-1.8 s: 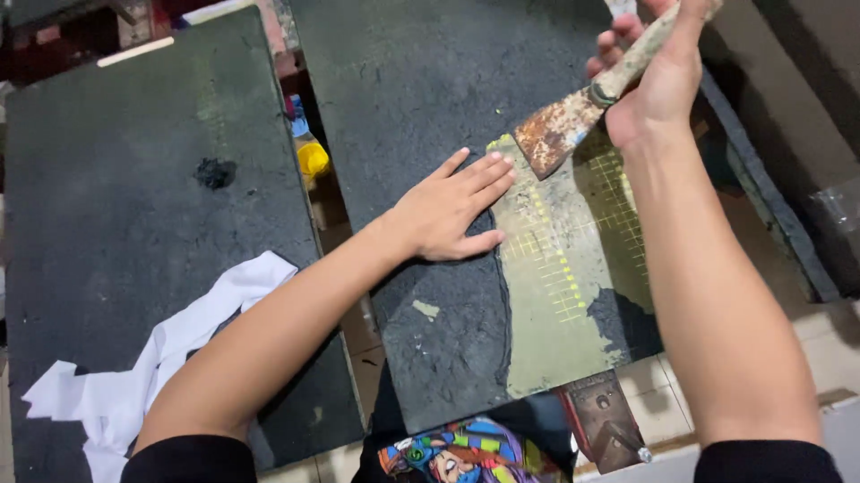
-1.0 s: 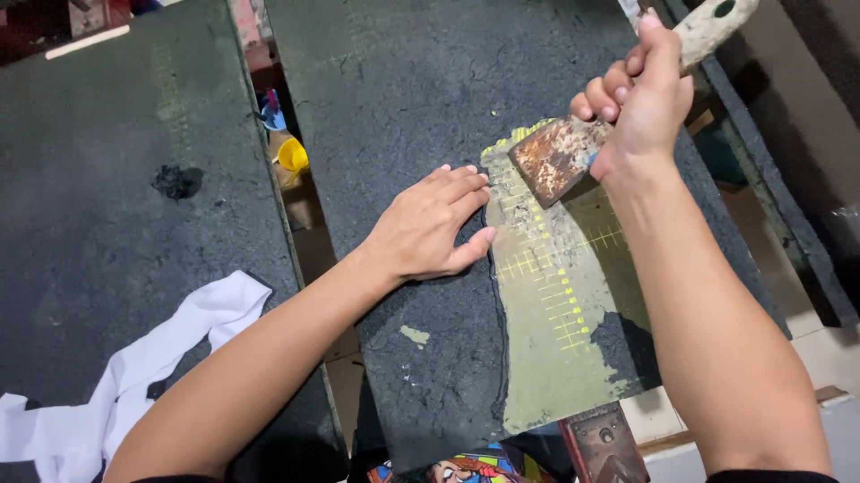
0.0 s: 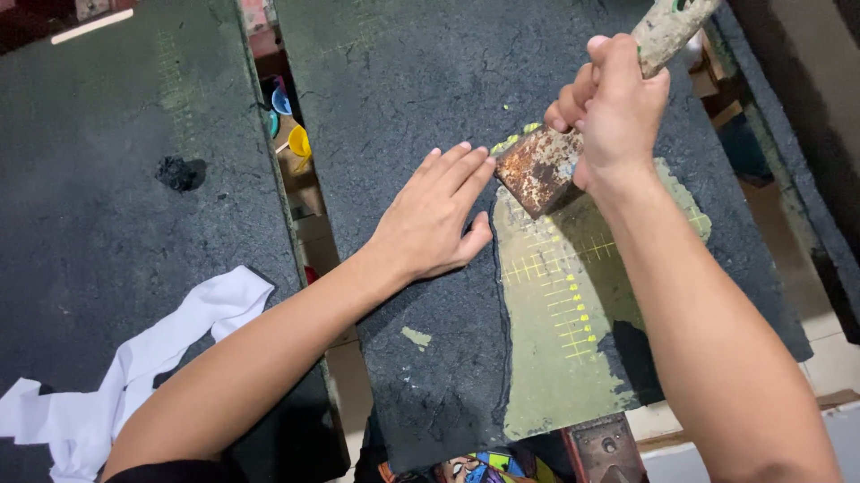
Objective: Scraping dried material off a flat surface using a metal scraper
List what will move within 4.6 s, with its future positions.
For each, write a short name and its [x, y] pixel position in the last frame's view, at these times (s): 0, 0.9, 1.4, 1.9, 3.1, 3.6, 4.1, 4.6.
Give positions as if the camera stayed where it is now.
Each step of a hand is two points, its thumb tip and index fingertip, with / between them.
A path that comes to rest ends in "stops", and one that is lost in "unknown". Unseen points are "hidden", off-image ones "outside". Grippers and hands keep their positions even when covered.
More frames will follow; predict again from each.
rusty metal scraper: [601, 114] [590, 127] [611, 106] [621, 121] [601, 262] [582, 261] [576, 253] [574, 252]
left hand: [484, 219]/[492, 163] [515, 255]/[478, 181] [515, 261]/[515, 191] [516, 261]/[518, 192] [473, 213]/[473, 191] [468, 213]/[472, 164] [463, 211]/[473, 165] [452, 208]/[476, 166]
right hand: [597, 46]/[613, 100] [670, 20]/[601, 52] [636, 17]/[673, 10] [687, 92]/[709, 91] [625, 299]/[615, 228] [588, 304]/[576, 255] [590, 289]/[578, 251] [587, 292]/[575, 248]

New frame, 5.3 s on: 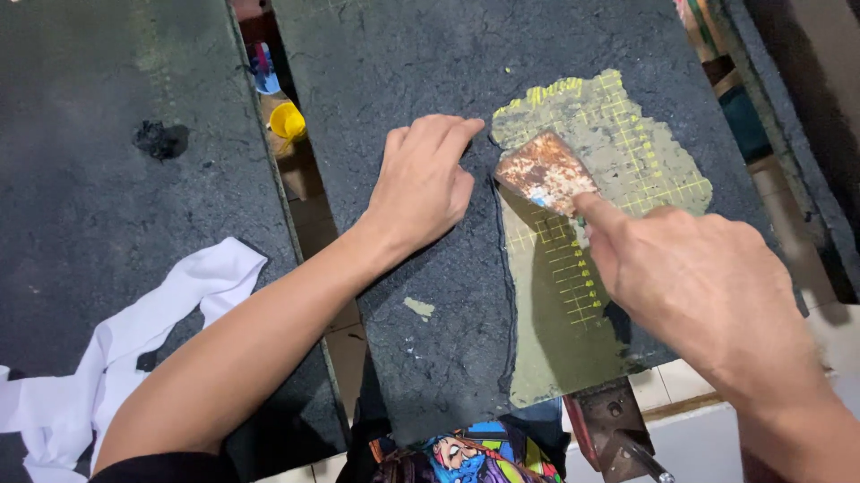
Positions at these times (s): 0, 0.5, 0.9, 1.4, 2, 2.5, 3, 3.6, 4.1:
rusty metal scraper: [589, 205] [620, 207] [598, 199] [592, 176] [606, 197] [586, 187] [635, 187] [601, 182] [597, 173]
left hand: [452, 173]/[479, 126] [477, 192]/[500, 172] [481, 192]/[489, 167] [483, 189]/[477, 178] [484, 185]/[495, 151] [489, 185]/[487, 148] [497, 188]/[504, 144] [494, 185]/[494, 142] [491, 187]/[487, 140]
right hand: [600, 239]/[596, 212] [628, 245]/[620, 203] [606, 240]/[603, 201] [604, 210]/[596, 176] [615, 225]/[607, 186] [600, 219]/[596, 196] [645, 214]/[635, 179] [614, 210]/[610, 191] [628, 198]/[625, 201]

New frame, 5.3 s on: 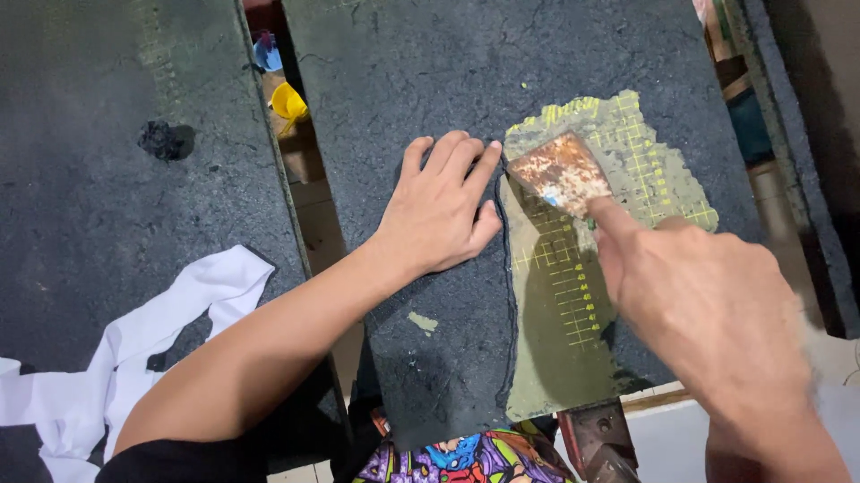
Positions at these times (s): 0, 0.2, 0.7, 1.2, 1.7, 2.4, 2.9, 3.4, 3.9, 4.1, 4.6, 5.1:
rusty metal scraper: [599, 209] [598, 214] [673, 206] [625, 224] [609, 228] [623, 210] [619, 203] [605, 213] [598, 207] [599, 210] [592, 203] [591, 198]
left hand: [490, 207]/[494, 148] [489, 206]/[499, 145] [495, 207]/[508, 166] [492, 206]/[497, 163] [494, 212]/[504, 171] [492, 209]/[502, 168] [505, 206]/[517, 152] [499, 205]/[503, 153] [493, 206]/[493, 152] [493, 205]/[491, 152] stops
right hand: [610, 247]/[610, 222] [600, 242]/[601, 209] [676, 242]/[670, 193] [637, 260]/[635, 211] [625, 264]/[619, 217] [633, 249]/[627, 201] [634, 238]/[627, 193] [617, 249]/[608, 204] [607, 237]/[604, 211] [605, 239]/[607, 217] [602, 225]/[608, 210] [602, 231]/[599, 204]

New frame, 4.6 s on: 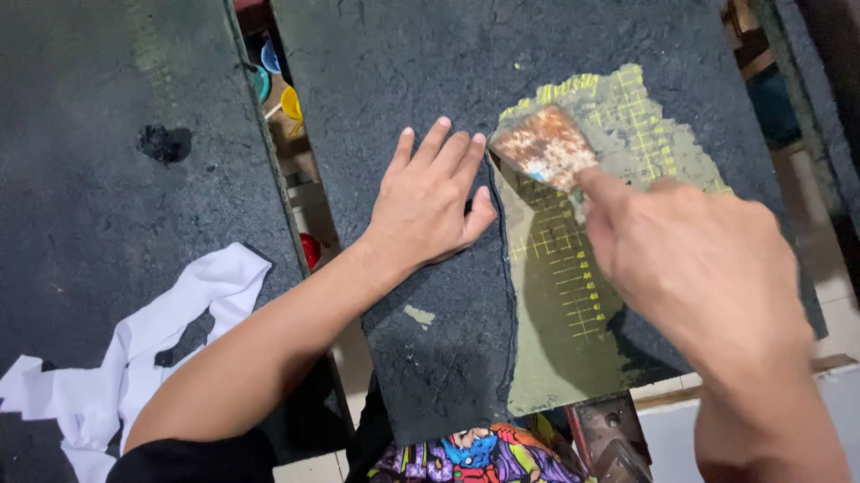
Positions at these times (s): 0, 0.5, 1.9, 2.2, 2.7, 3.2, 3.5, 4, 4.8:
rusty metal scraper: [587, 182] [587, 177] [601, 187] [594, 185] [585, 186] [585, 167] [599, 153] [594, 157] [708, 165]
left hand: [486, 190]/[479, 132] [485, 192]/[478, 133] [476, 163]/[484, 132] [469, 167]/[481, 129] [463, 167]/[477, 108] [463, 170]/[480, 112] [464, 173]/[481, 113] [463, 172]/[482, 115] [507, 200]/[518, 130]
right hand: [597, 206]/[606, 190] [598, 212]/[596, 184] [609, 203]/[605, 185] [602, 197]/[605, 191] [597, 207]/[597, 193] [596, 185]/[604, 185] [608, 179]/[616, 182] [606, 174]/[608, 173] [700, 200]/[698, 149]

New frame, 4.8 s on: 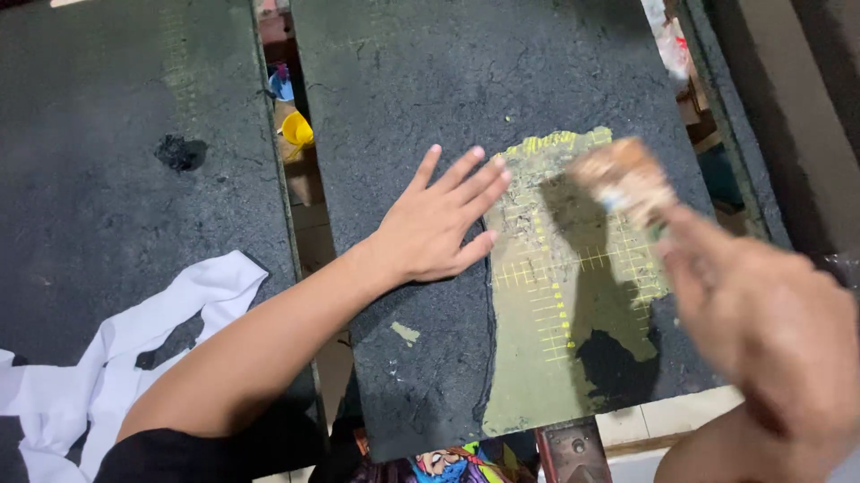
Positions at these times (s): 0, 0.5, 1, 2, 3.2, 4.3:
rusty metal scraper: [662, 217] [598, 180] [579, 167] [552, 231] [564, 235] [563, 219]
left hand: [494, 235]/[507, 176] [476, 213]/[487, 180] [461, 204]/[474, 183] [487, 237]/[481, 221] [520, 148]/[532, 99] [499, 121]/[520, 90]
right hand: [656, 245]/[655, 204] [616, 217]/[627, 153] [600, 209]/[584, 188] [552, 275]/[570, 225] [568, 285]/[573, 238] [565, 270]/[573, 222]

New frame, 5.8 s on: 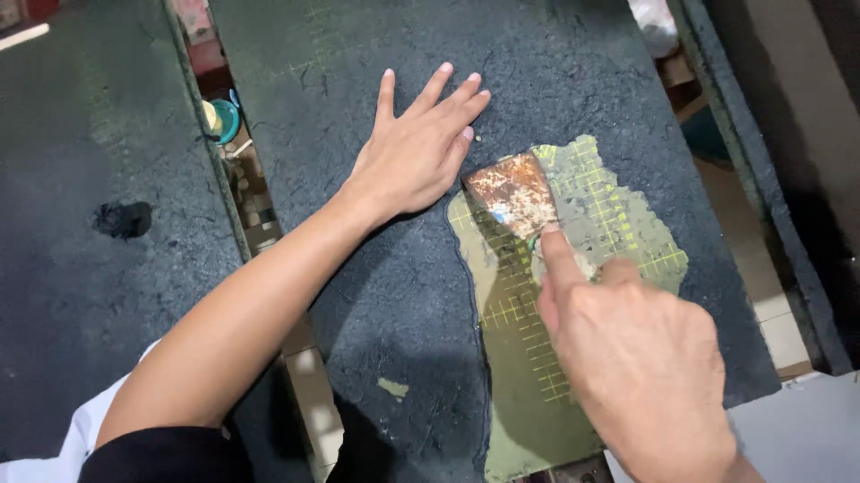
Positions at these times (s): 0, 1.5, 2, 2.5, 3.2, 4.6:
rusty metal scraper: [543, 236] [544, 247] [547, 255] [544, 244] [557, 218] [600, 270]
left hand: [465, 133]/[485, 94] [457, 127]/[481, 92] [456, 124]/[482, 93] [459, 129]/[486, 96] [452, 120]/[482, 94] [505, 134]/[487, 67]
right hand: [539, 297]/[548, 232] [551, 291]/[558, 244] [550, 308]/[558, 248] [546, 282]/[557, 231] [568, 261]/[571, 214] [621, 332]/[621, 273]

